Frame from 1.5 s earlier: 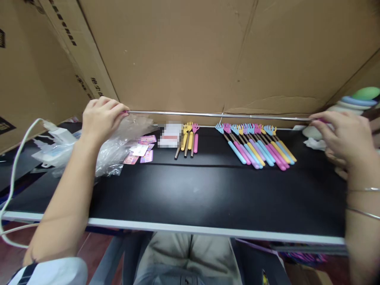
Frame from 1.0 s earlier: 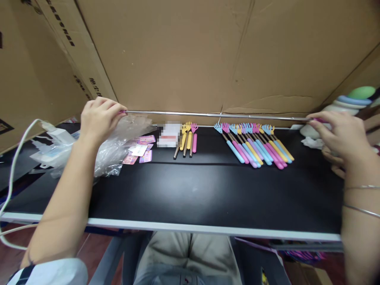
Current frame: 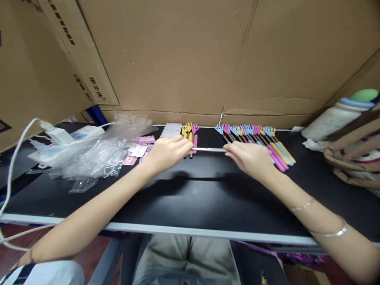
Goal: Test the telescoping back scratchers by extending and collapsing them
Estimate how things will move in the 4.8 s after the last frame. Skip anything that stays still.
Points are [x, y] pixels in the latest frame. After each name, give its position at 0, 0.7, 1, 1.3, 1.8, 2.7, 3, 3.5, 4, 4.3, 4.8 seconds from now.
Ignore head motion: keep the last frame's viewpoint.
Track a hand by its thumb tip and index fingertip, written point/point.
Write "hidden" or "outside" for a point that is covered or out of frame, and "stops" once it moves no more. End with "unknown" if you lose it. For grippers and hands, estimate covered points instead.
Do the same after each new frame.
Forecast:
pink telescoping back scratcher: [210, 150] [208, 160] [210, 145] [212, 124] [214, 116] [215, 115] [211, 114] [212, 137] [213, 148] [218, 151] [216, 159]
left hand: [194, 150]/[186, 150] [201, 159]/[192, 158] [179, 142]/[172, 141] [143, 119]/[140, 121] [118, 110]/[120, 111] [131, 111]/[131, 110] [126, 107]/[126, 107] [167, 129]/[165, 133] [186, 143]/[182, 146] [196, 152]/[189, 154] [203, 159]/[194, 159]
right hand: [225, 152]/[225, 151] [216, 160]/[221, 161] [231, 148]/[237, 149] [269, 130]/[273, 131] [300, 125]/[302, 124] [295, 123]/[295, 121] [288, 124]/[288, 123] [245, 140]/[248, 141] [231, 151]/[235, 150] [225, 155]/[228, 154] [215, 159]/[224, 159]

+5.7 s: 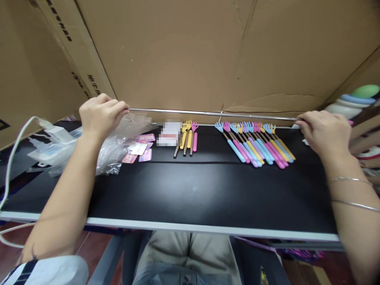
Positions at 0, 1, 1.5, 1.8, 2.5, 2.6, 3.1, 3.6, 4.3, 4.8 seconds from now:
pink telescoping back scratcher: [215, 114] [210, 119] [214, 148] [223, 147] [216, 151] [218, 143] [218, 118] [217, 117] [215, 121] [219, 124]
left hand: [129, 109]/[128, 113] [139, 111]/[138, 113] [190, 145]/[183, 149] [195, 148]/[188, 151] [200, 152]/[189, 153] [190, 144]/[180, 144] [139, 113]/[134, 118] [135, 114]/[132, 116] [145, 119]/[143, 120] [143, 122]/[141, 123]
right hand: [294, 122]/[295, 121] [272, 128]/[276, 128] [227, 150]/[232, 149] [226, 149]/[230, 148] [220, 152]/[224, 152] [231, 145]/[234, 144] [283, 122]/[285, 120] [290, 124]/[292, 122] [280, 130]/[281, 127] [282, 131]/[290, 132]

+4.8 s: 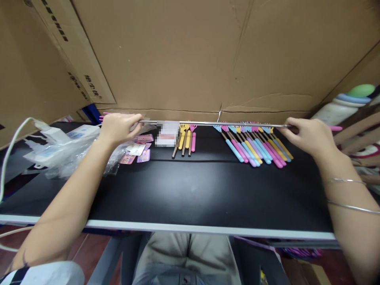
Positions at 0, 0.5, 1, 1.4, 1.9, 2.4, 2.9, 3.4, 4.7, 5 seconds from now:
pink telescoping back scratcher: [217, 123] [219, 124] [216, 151] [219, 147] [213, 138] [210, 144] [210, 151] [210, 157] [207, 150] [207, 150]
left hand: [140, 122]/[138, 123] [144, 125]/[142, 127] [187, 151]/[184, 152] [187, 146]/[192, 143] [178, 139]/[173, 138] [182, 144]/[177, 145] [188, 150]/[183, 150] [200, 159]/[196, 157] [190, 149]/[182, 148] [190, 150]/[182, 149]
right hand: [280, 130]/[287, 131] [274, 130]/[279, 133] [226, 151]/[231, 155] [226, 149]/[229, 146] [241, 141]/[246, 139] [233, 147]/[238, 146] [224, 153]/[231, 153] [214, 159]/[220, 158] [222, 153]/[224, 151] [222, 154]/[224, 152]

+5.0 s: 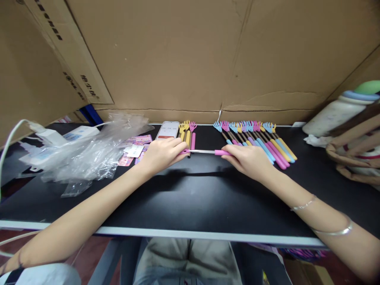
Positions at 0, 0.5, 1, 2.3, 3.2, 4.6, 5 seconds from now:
pink telescoping back scratcher: [207, 151] [206, 151] [207, 152] [207, 151] [210, 112] [210, 120] [212, 123]
left hand: [189, 151]/[181, 150] [188, 151]/[180, 151] [189, 154]/[187, 151] [187, 151]/[185, 148] [126, 111]/[125, 111] [121, 117]/[118, 114] [119, 115]/[118, 117]
right hand: [222, 156]/[225, 154] [222, 156]/[226, 152] [222, 157]/[222, 151] [225, 153]/[224, 149] [293, 117]/[293, 114] [292, 126]/[298, 123] [296, 123]/[301, 126]

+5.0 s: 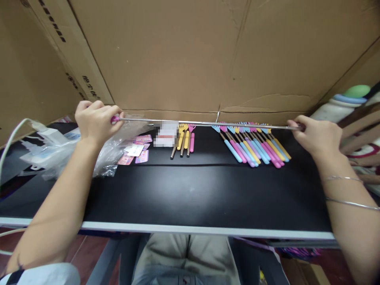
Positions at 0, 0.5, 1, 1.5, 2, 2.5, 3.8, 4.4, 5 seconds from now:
pink telescoping back scratcher: [210, 123] [210, 124] [208, 138] [206, 153] [205, 141] [202, 138] [197, 147] [204, 151] [205, 157]
left hand: [121, 115]/[119, 117] [118, 117]/[122, 117] [151, 129]/[153, 129] [174, 147]/[181, 145] [173, 141]/[173, 142] [168, 138]/[163, 139] [172, 140]/[170, 144] [186, 150]/[181, 151] [194, 155]/[189, 156]
right hand: [289, 124]/[295, 127] [281, 125]/[286, 128] [244, 138]/[247, 140] [221, 155]/[221, 156] [238, 143]/[244, 142] [245, 141]/[252, 142] [234, 151]/[235, 148] [222, 154]/[229, 154] [216, 159]/[218, 155]

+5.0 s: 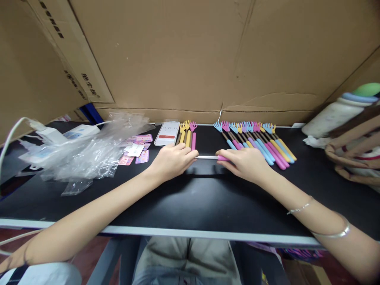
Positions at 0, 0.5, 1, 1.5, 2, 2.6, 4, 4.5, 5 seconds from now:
pink telescoping back scratcher: [207, 158] [207, 155] [208, 134] [214, 116] [214, 113] [213, 117] [216, 122] [217, 120] [225, 133]
left hand: [196, 156]/[191, 156] [192, 155]/[186, 155] [167, 132]/[161, 133] [132, 114]/[128, 116] [120, 109]/[118, 110] [123, 115]/[121, 115] [115, 111]/[118, 113] [108, 103]/[113, 107] [164, 130]/[163, 132]
right hand: [218, 160]/[220, 156] [220, 157]/[222, 156] [248, 136]/[248, 135] [297, 119]/[294, 119] [306, 118]/[304, 115] [305, 120]/[300, 123] [313, 122]/[306, 127] [321, 120]/[315, 127] [277, 122]/[278, 134]

